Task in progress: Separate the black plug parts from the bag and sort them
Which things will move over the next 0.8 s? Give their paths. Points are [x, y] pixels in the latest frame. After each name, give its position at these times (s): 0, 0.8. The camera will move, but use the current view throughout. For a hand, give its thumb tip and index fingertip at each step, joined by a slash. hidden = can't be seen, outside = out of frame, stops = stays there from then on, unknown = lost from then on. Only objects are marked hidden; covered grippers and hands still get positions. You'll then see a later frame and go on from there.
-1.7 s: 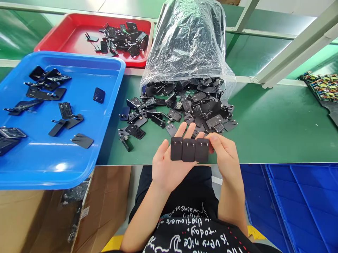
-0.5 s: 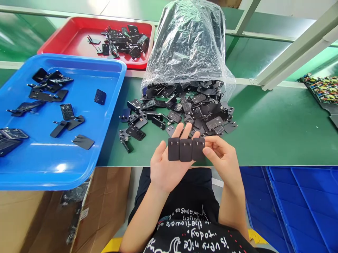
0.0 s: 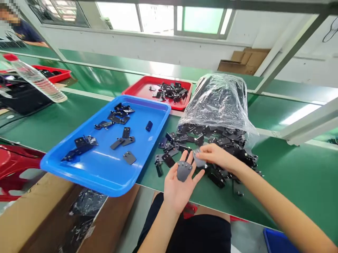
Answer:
small set of black plug plates: [185, 170] [185, 182]
left hand: [180, 164]/[184, 151] [170, 170]/[187, 154]
right hand: [193, 155]/[206, 161] [187, 197]/[187, 166]

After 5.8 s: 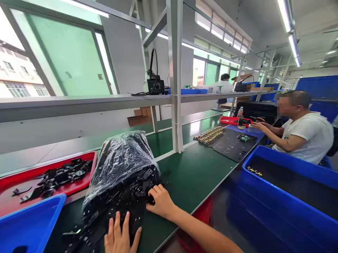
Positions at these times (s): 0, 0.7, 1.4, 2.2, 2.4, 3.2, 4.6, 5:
handful of black plug parts: hidden [156, 202] [150, 196] outside outside outside outside outside
black plug plate: hidden hidden hidden [136, 224] [143, 219] [153, 218] outside hidden
left hand: [134, 229]/[128, 215] [134, 237]/[129, 221] [122, 229]/[125, 213] [116, 241]/[125, 226] [115, 241]/[127, 226] outside/[105, 241] outside outside
right hand: [147, 206]/[149, 199] [152, 203]/[153, 201] [153, 193]/[154, 193] [145, 228]/[135, 228] [149, 222]/[143, 215] [151, 213]/[142, 213] outside [70, 208]/[70, 219]

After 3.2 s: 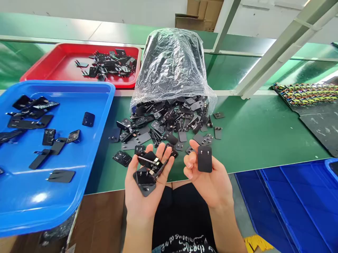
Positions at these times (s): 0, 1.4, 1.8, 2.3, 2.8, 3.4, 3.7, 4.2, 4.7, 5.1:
handful of black plug parts: [149, 170] [119, 179] [112, 186] [153, 172] [163, 173] [154, 174] [153, 177] [155, 176] [138, 178] [127, 182]
black plug plate: [205, 159] [161, 167] hidden hidden hidden hidden hidden hidden hidden hidden
black plug plate: hidden hidden hidden [156, 173] [185, 158] [179, 170] [179, 171] [178, 174] [164, 178] hidden
black plug plate: hidden hidden hidden hidden [159, 191] [146, 198] [145, 201] [146, 201] [133, 196] [121, 203]
left hand: [139, 158]/[147, 148] [110, 168]/[117, 155] [102, 172]/[111, 159] [143, 159]/[158, 146] [155, 160]/[166, 148] [139, 164]/[149, 147] [138, 166]/[147, 151] [139, 166]/[150, 148] [127, 167]/[137, 154] [113, 172]/[125, 158]
right hand: [202, 151]/[190, 144] [176, 178]/[184, 189] [101, 93]/[106, 107] [162, 180]/[161, 174] [194, 161]/[195, 151] [189, 173]/[186, 172] [188, 178]/[187, 177] [188, 182]/[188, 178] [170, 175]/[174, 175] [78, 65]/[93, 74]

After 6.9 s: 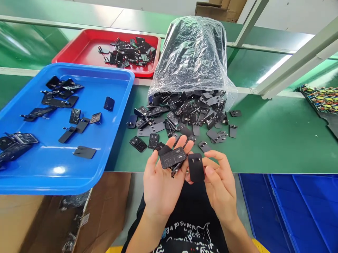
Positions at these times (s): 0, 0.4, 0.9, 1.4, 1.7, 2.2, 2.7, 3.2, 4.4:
handful of black plug parts: [173, 158] [182, 156] [180, 153] [176, 164] [174, 165] [175, 168] [176, 170] [174, 176] [156, 178]
black plug plate: [196, 167] [209, 172] [204, 190] [206, 175] [213, 190] hidden hidden hidden [170, 148]
left hand: [159, 149]/[171, 139] [169, 147]/[183, 139] [170, 147]/[185, 135] [165, 147]/[184, 134] [167, 148]/[181, 134] [165, 146]/[181, 132] [166, 147]/[182, 133] [170, 147]/[181, 133] [144, 152]/[163, 138]
right hand: [207, 167]/[205, 155] [200, 164]/[200, 153] [194, 176]/[185, 178] [196, 165]/[188, 159] [200, 177]/[192, 182] [193, 182]/[177, 174] [188, 168]/[182, 155] [188, 180]/[183, 170] [152, 147]/[158, 159]

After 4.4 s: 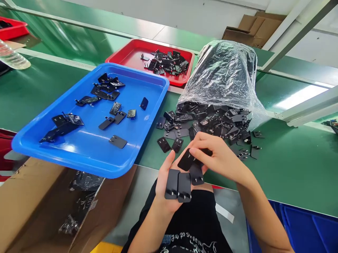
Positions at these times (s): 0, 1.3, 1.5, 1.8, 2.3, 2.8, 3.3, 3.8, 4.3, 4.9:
handful of black plug parts: [184, 178] [197, 173] [197, 174] [197, 172] [195, 173] [195, 174] [197, 178] [195, 184] [189, 178] [189, 178]
black plug plate: [206, 153] hidden hidden [224, 188] [234, 182] hidden hidden hidden hidden hidden
small stack of black plug plates: hidden hidden hidden hidden [235, 175] [236, 174] [229, 166] [238, 166] [236, 173] [237, 183]
left hand: [176, 151]/[194, 142] [178, 149]/[194, 133] [178, 149]/[194, 133] [180, 148]/[195, 134] [184, 148]/[198, 135] [182, 149]/[196, 135] [186, 150]/[200, 138] [182, 149]/[200, 138] [177, 147]/[192, 136] [168, 148]/[183, 129]
right hand: [191, 148]/[192, 160] [218, 172]/[219, 188] [219, 174]/[218, 189] [219, 171]/[215, 184] [249, 176]/[247, 185] [249, 158]/[241, 163] [210, 159]/[208, 155] [239, 153]/[235, 152] [237, 162]/[235, 165] [236, 174]/[234, 173]

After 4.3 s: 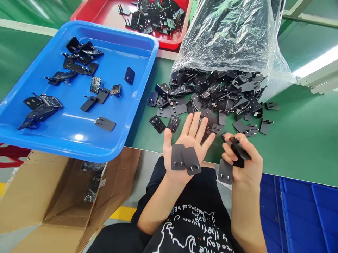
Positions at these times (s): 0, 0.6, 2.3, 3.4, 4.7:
small stack of black plug plates: [239, 152] [240, 164] [223, 168] [258, 146] [272, 149]
black plug plate: hidden hidden hidden [234, 164] [247, 158]
left hand: [169, 127]/[188, 112] [157, 128]/[175, 104] [54, 119]/[75, 104] [245, 170]/[247, 151] [240, 158]/[257, 153]
right hand: [241, 140]/[239, 143] [240, 154]/[237, 153] [230, 157]/[222, 150] [278, 138]/[257, 137] [284, 141]/[269, 145]

